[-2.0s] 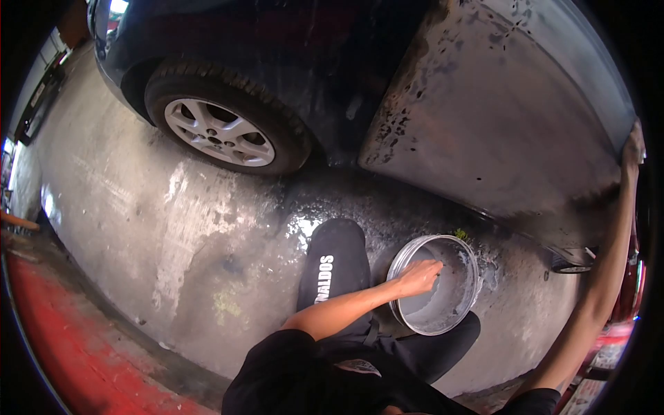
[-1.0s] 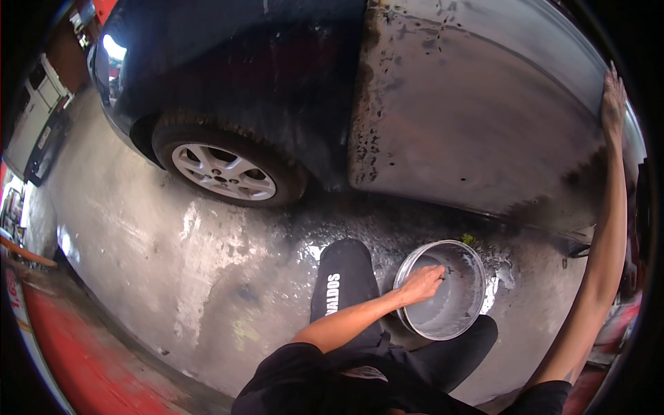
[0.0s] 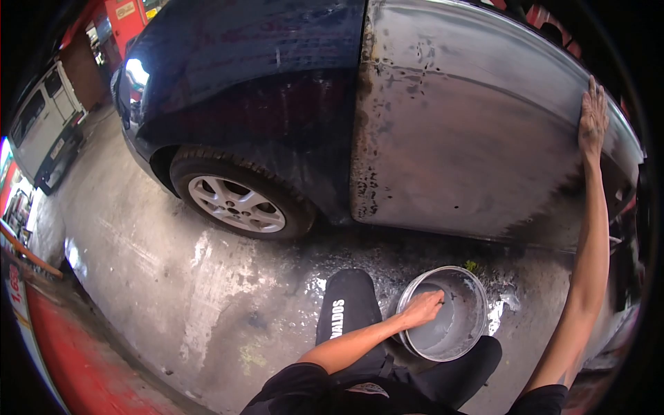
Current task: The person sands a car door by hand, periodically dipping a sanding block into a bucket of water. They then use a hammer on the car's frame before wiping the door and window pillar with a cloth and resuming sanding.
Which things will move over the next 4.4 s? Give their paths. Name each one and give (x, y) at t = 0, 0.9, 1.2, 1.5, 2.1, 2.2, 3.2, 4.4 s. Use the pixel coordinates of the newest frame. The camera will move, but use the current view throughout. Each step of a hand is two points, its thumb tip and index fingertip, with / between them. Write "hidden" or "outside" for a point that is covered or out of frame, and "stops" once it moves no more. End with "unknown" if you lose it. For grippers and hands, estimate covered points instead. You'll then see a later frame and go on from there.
right hand: (587, 96)/(593, 76) (583, 107)/(591, 86) (574, 126)/(588, 104) (561, 167)/(583, 148) (561, 170)/(585, 155) (562, 170)/(585, 155) (562, 174)/(581, 159) (424, 324)/(425, 320)

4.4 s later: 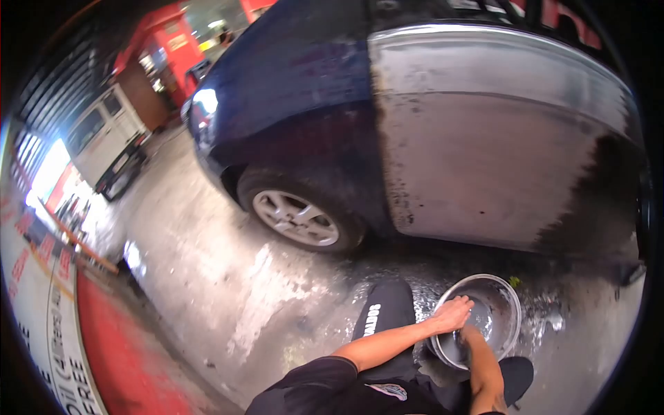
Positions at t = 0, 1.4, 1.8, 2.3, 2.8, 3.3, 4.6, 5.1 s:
left hand: (467, 313)/(468, 306) (474, 293)/(487, 276) (462, 297)/(481, 275) (457, 291)/(475, 273) (455, 289)/(472, 274) (461, 289)/(470, 277) unknown
right hand: (463, 338)/(464, 334) (472, 336)/(469, 328) (468, 339)/(466, 334) (472, 332)/(474, 326) (460, 345)/(460, 339) (453, 339)/(451, 338) unknown

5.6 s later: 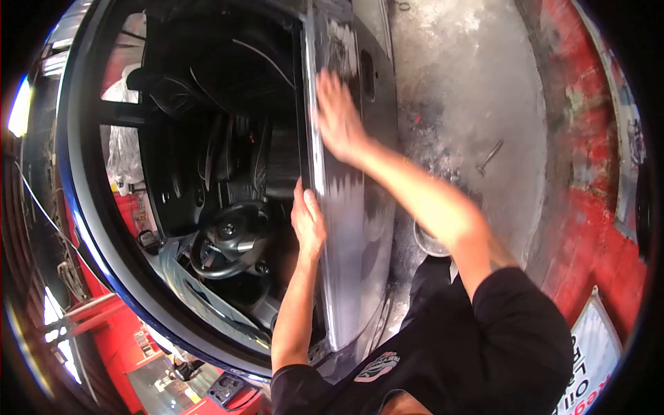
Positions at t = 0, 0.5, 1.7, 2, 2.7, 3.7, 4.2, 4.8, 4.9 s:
dark sandpaper piece: hidden hidden hidden hidden hidden (369, 69) (354, 114) (356, 74) hidden
left hand: (307, 191)/(300, 178) (309, 189)/(301, 176) (307, 176)/(296, 167) (308, 176)/(297, 167) (310, 175)/(300, 166) (312, 176)/(305, 164) (308, 177)/(297, 165) stops
right hand: (309, 112)/(319, 79) (317, 129)/(324, 92) (336, 91)/(354, 70) (341, 120)/(356, 95) (333, 197)/(344, 161) (383, 72)/(395, 72) (340, 133)/(345, 107) (335, 94)/(350, 72) (331, 159)/(345, 128)

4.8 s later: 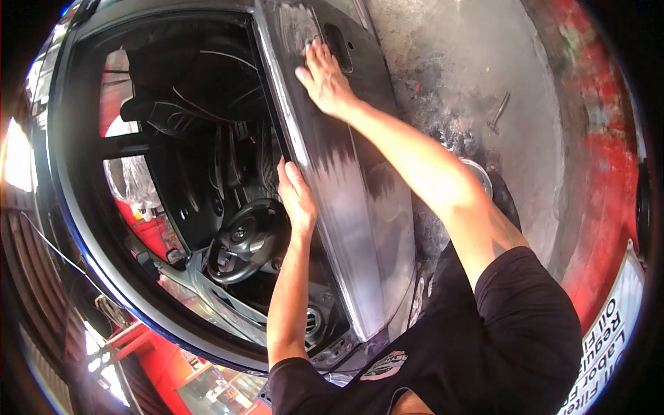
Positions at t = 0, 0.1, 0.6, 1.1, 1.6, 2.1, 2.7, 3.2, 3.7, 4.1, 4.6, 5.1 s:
right hand: (299, 73)/(311, 47) (311, 141)/(319, 105) (329, 183)/(336, 147) (326, 182)/(323, 147) (299, 125)/(296, 94) (268, 49)/(272, 27) (287, 94)/(285, 62) (315, 172)/(307, 137) (300, 138)/(294, 107) (312, 165)/(303, 135) (288, 104)/(284, 75) (271, 64)/(272, 40)

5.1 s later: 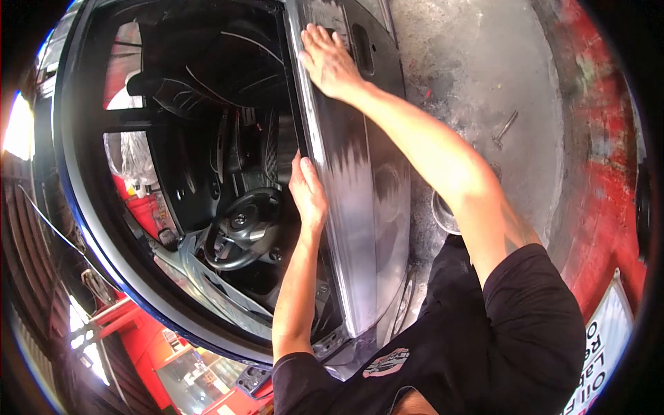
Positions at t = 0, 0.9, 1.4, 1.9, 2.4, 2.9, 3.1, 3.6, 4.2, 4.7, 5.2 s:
right hand: (300, 57)/(303, 33) (311, 82)/(321, 52) (322, 116)/(336, 85) (339, 174)/(352, 142) (343, 166)/(356, 136) (336, 112)/(349, 84) (332, 86)/(348, 64) (344, 146)/(359, 115) (347, 157)/(358, 125) (324, 119)/(326, 87) (309, 80)/(313, 53)

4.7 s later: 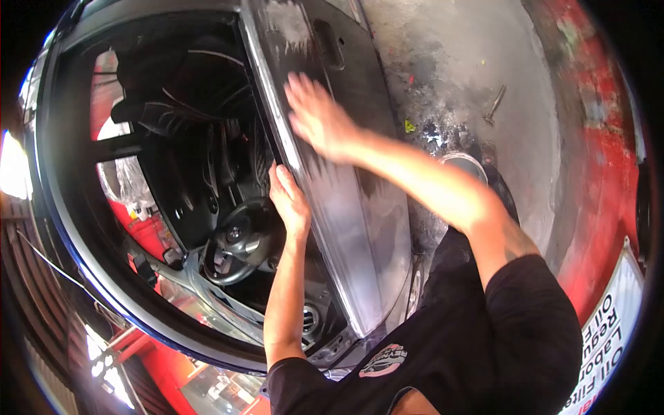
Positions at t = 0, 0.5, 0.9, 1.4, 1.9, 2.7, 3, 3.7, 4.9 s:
right hand: (292, 123)/(290, 90) (271, 86)/(272, 58) (276, 100)/(272, 71) (258, 54)/(260, 31) (269, 85)/(272, 54) (276, 65)/(288, 38) (310, 152)/(315, 115) (306, 120)/(321, 89) (296, 73)/(308, 48)

